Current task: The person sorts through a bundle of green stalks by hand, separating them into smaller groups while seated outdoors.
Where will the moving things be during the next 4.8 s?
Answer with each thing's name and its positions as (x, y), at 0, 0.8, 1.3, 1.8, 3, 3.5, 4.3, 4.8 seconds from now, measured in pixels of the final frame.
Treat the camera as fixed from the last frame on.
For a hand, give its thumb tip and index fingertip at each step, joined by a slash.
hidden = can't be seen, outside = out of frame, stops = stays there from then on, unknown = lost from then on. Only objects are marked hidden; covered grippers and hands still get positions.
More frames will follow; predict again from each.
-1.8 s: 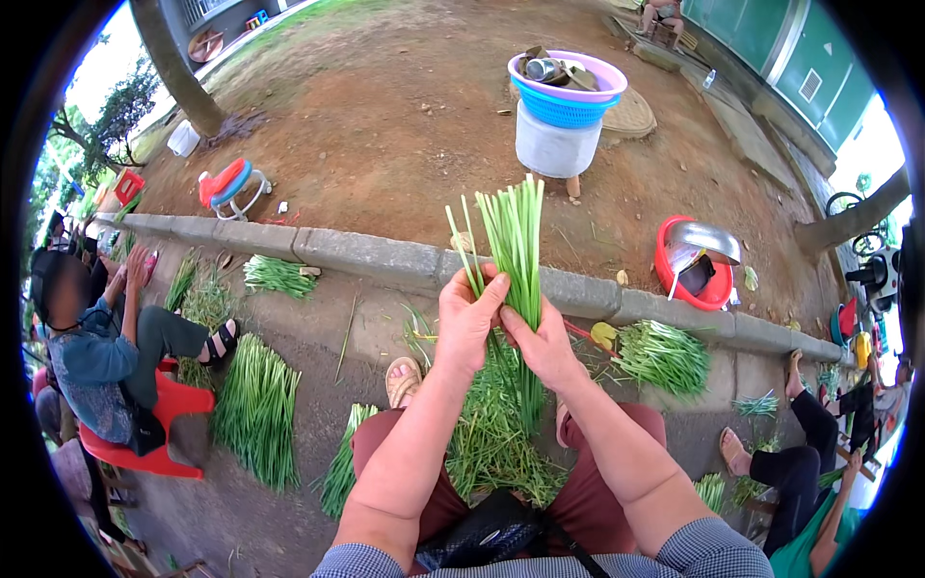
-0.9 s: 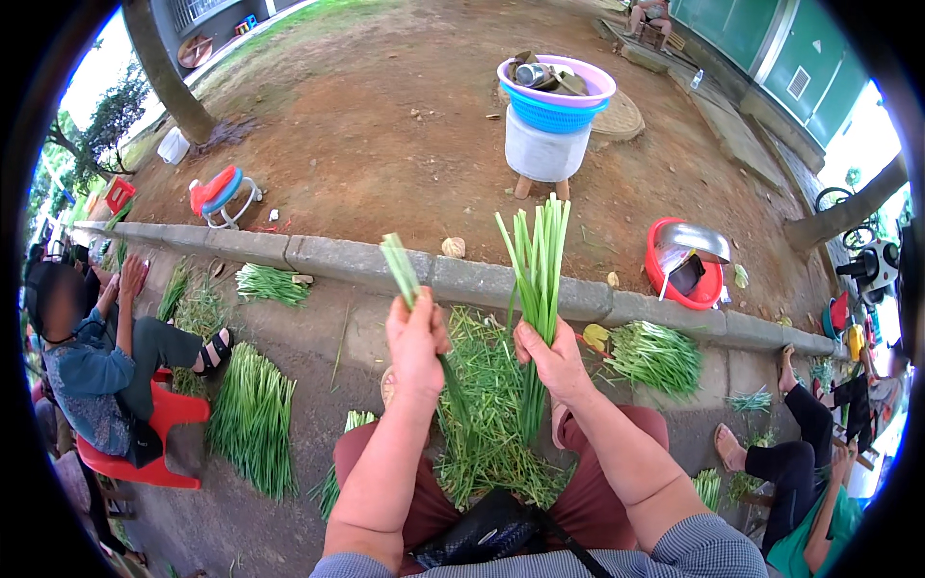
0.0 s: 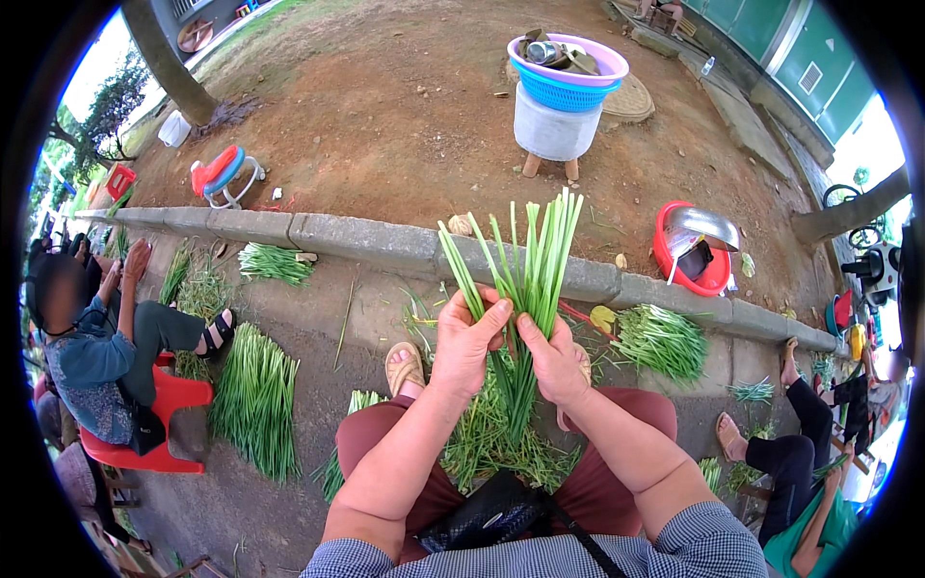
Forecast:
bunch of green stalks: (538, 301) (548, 297) (564, 287) (535, 296) (528, 298) (541, 294) (520, 301) (533, 296)
bunch of green stalks: (473, 301) (473, 297) (462, 294) (473, 297) (470, 294) (439, 291) (463, 297) (458, 297)
left hand: (503, 301)/(493, 298) (499, 293)/(486, 291) (461, 281)/(472, 282) (501, 285)/(496, 273) (495, 280)/(500, 278) (445, 263)/(456, 272) (502, 290)/(495, 287) (485, 282)/(485, 283)
right hand: (522, 317)/(511, 301) (527, 305)/(520, 294) (548, 285)/(547, 285) (511, 312)/(508, 297) (508, 317)/(505, 318) (524, 300)/(510, 306) (504, 325)/(492, 335) (516, 307)/(503, 301)

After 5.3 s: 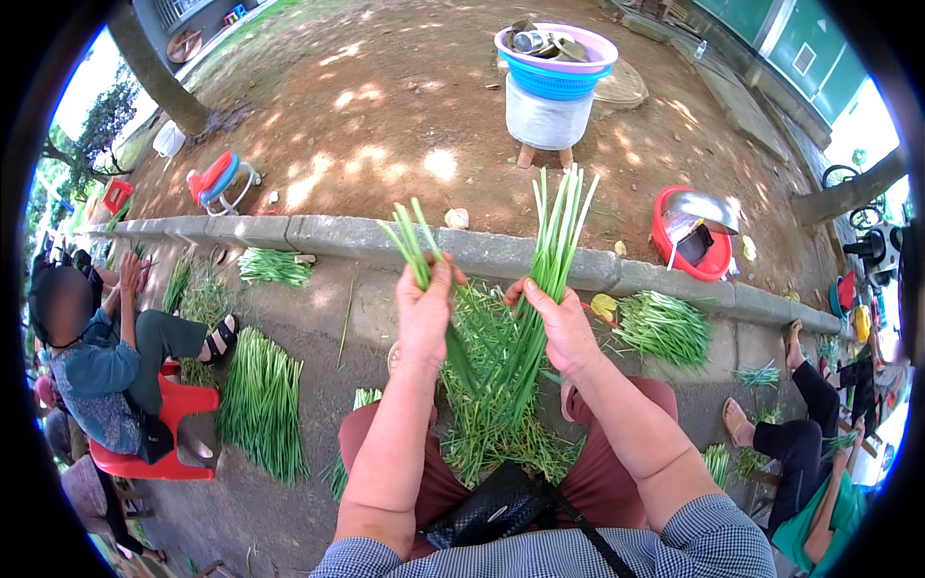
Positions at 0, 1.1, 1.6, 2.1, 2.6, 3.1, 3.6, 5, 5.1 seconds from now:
bunch of green stalks: (546, 280) (518, 290) (537, 285) (553, 279) (519, 292) (537, 287) (550, 275) (537, 285) (537, 285)
bunch of green stalks: (429, 289) (452, 293) (452, 293) (412, 289) (459, 295) (452, 296) (425, 285) (452, 294) (453, 293)
left hand: (445, 262)/(451, 261) (486, 278)/(482, 280) (472, 270)/(481, 273) (427, 253)/(430, 279) (496, 281)/(489, 279) (474, 269)/(482, 272) (436, 253)/(449, 259) (479, 273)/(480, 273) (478, 272)/(481, 273)
right hand: (528, 282)/(517, 289) (501, 309)/(494, 319) (520, 288)/(508, 289) (540, 280)/(529, 289) (496, 324)/(495, 328) (515, 287)/(502, 294) (525, 281)/(519, 294) (513, 295)/(505, 293) (513, 295)/(505, 294)

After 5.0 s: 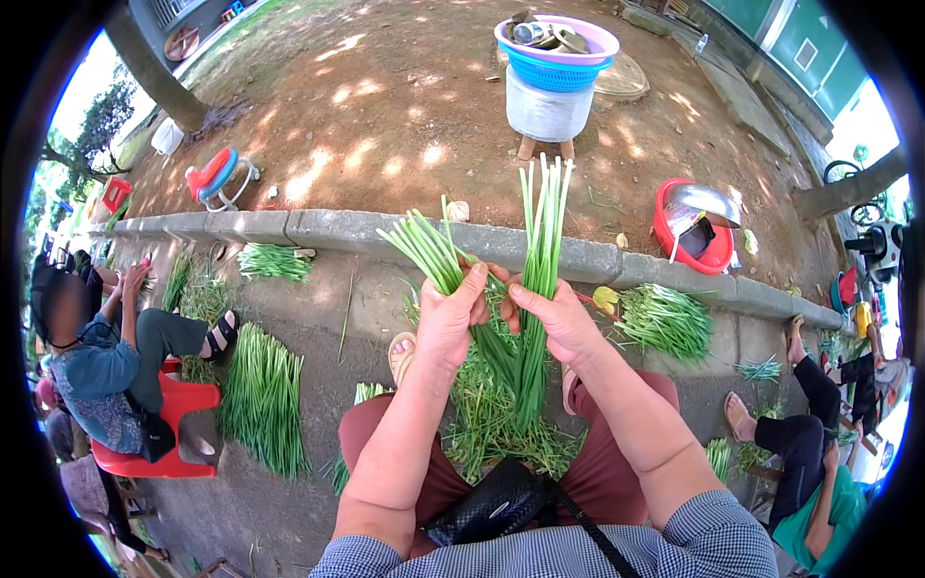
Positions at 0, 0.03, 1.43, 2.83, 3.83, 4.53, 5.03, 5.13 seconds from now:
bunch of green stalks: (539, 277) (540, 277) (522, 288) (532, 282) (526, 279) (526, 281) (541, 273) (538, 274)
bunch of green stalks: (454, 286) (454, 286) (456, 288) (462, 287) (463, 284) (457, 285) (407, 280) (406, 281)
left hand: (480, 265)/(482, 265) (480, 264)/(483, 264) (489, 273)/(487, 263) (488, 265)/(498, 271) (495, 271)/(495, 266) (485, 267)/(486, 274) (417, 244)/(423, 237) (424, 249)/(427, 240)
right hand: (516, 287)/(507, 285) (515, 288)/(507, 286) (501, 309)/(506, 315) (505, 285)/(493, 291) (503, 283)/(493, 297) (505, 286)/(489, 308) (520, 276)/(498, 299) (520, 278)/(500, 306)

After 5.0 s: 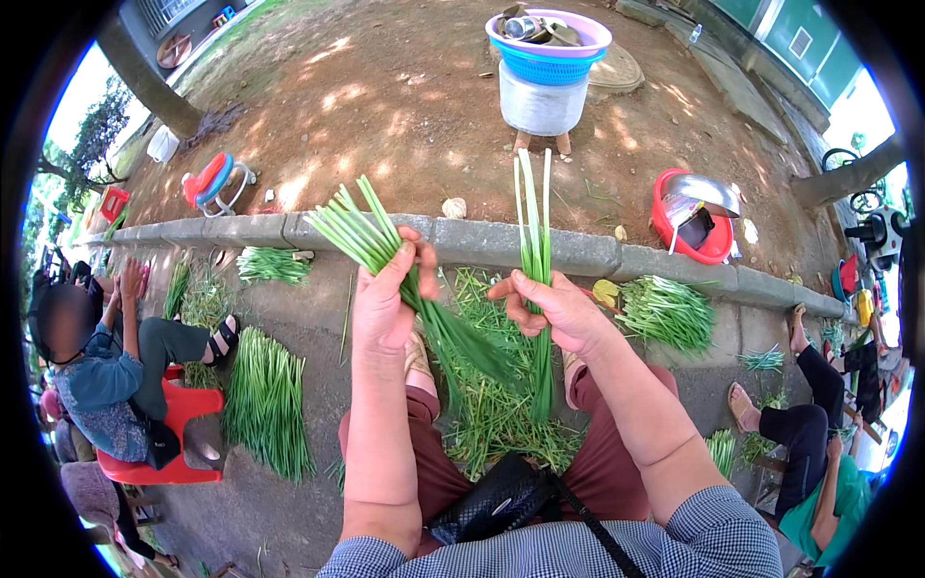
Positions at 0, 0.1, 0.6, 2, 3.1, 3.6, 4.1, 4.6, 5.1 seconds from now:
bunch of green stalks: (538, 269) (534, 270) (517, 280) (506, 276) (520, 273) (527, 267) (516, 272) (525, 271) (518, 274)
bunch of green stalks: (402, 280) (400, 282) (450, 284) (451, 285) (450, 284) (402, 271) (453, 286) stops
left hand: (411, 244)/(417, 236) (418, 249)/(420, 240) (488, 269)/(484, 272) (491, 270)/(484, 265) (468, 255)/(475, 264) (434, 248)/(431, 243) (488, 269)/(486, 269) (468, 257)/(472, 262) (468, 256)/(472, 252)
right hand: (516, 272)/(495, 296) (516, 275)/(496, 303) (499, 290)/(489, 320) (485, 298)/(475, 288) (499, 277)/(489, 282) (512, 267)/(493, 272) (502, 277)/(481, 267) (509, 274)/(499, 274) (501, 282)/(493, 287)

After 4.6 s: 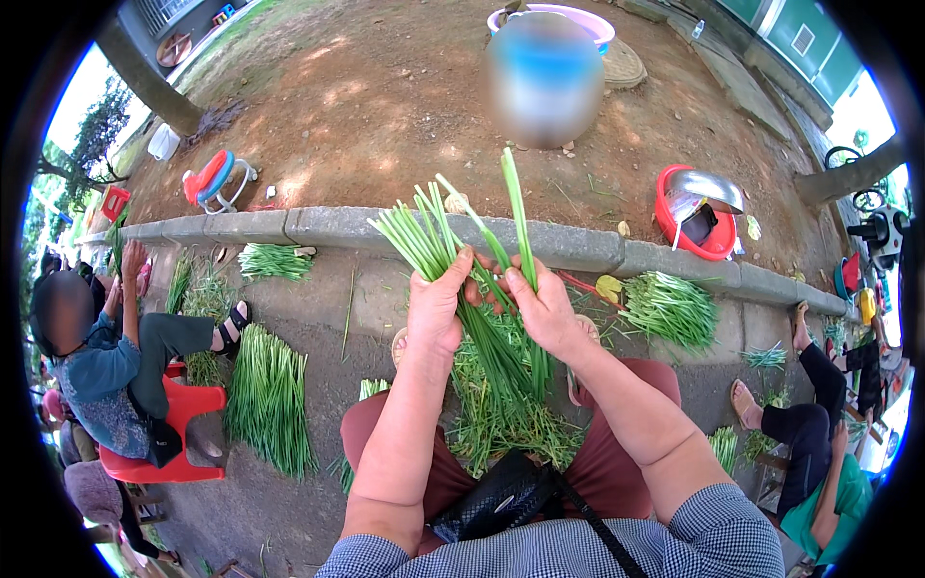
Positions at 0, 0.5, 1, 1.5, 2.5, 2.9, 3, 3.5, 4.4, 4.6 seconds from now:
bunch of green stalks: (528, 266) (520, 268) (516, 272) (517, 270) (509, 261) (495, 266) (494, 266) (518, 256) (476, 282) (490, 283)
bunch of green stalks: (449, 280) (449, 280) (449, 281) (452, 281) (448, 281) (446, 283) (445, 283) (398, 276) (443, 282) (460, 283)
left hand: (469, 251)/(474, 257) (470, 250)/(474, 247) (468, 249)/(477, 247) (463, 252)/(475, 254) (472, 252)/(476, 248) (466, 247)/(470, 245) (465, 249)/(471, 248) (408, 236)/(412, 236) (469, 253)/(475, 248) (487, 258)/(495, 257)
right hand: (511, 269)/(501, 269) (503, 277)/(495, 283) (499, 279)/(486, 271) (500, 276)/(489, 288) (504, 268)/(507, 277) (493, 275)/(489, 277) (492, 276)/(486, 276) (511, 259)/(504, 269) (488, 282)/(477, 276) (512, 250)/(486, 261)

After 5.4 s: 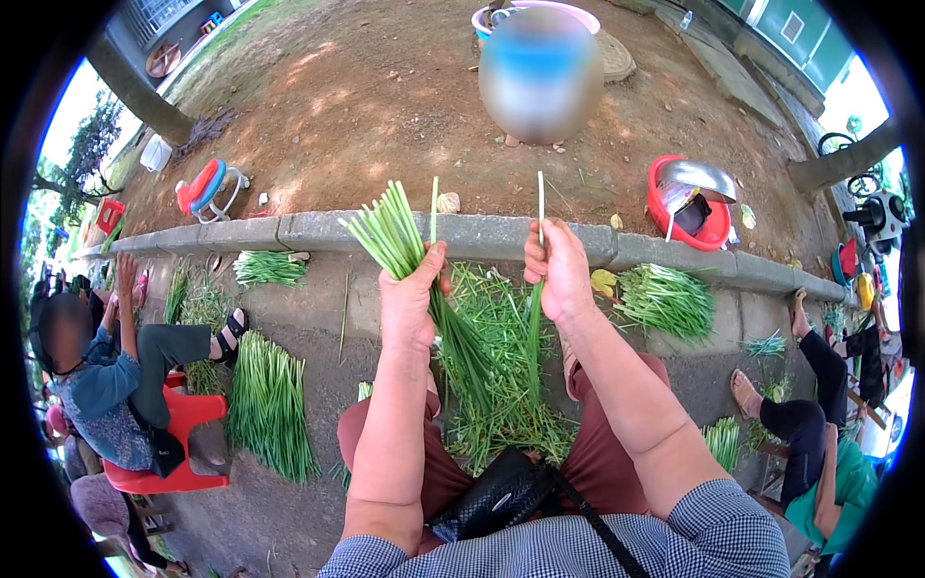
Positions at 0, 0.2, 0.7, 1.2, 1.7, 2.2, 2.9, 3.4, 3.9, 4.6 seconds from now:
bunch of green stalks: (538, 282) (519, 275) (485, 269) (513, 276) (560, 274) (502, 278) (495, 274) (526, 269) (497, 274) (498, 278)
bunch of green stalks: (415, 277) (431, 281) (458, 287) (455, 285) (412, 274) (458, 280) (465, 283) (444, 282) (454, 282) (458, 287)
left hand: (442, 245)/(437, 248) (458, 252)/(451, 253) (488, 265)/(484, 254) (480, 261)/(483, 260) (438, 243)/(439, 256) (480, 258)/(485, 250) (485, 264)/(488, 256) (464, 257)/(465, 258) (482, 262)/(481, 254) (489, 268)/(485, 264)
right hand: (541, 222)/(532, 229) (510, 236)/(501, 245) (496, 248)/(482, 254) (516, 232)/(502, 243) (541, 216)/(529, 221) (497, 242)/(482, 254) (495, 243)/(483, 254) (524, 217)/(511, 226) (487, 245)/(477, 255) (491, 247)/(480, 258)

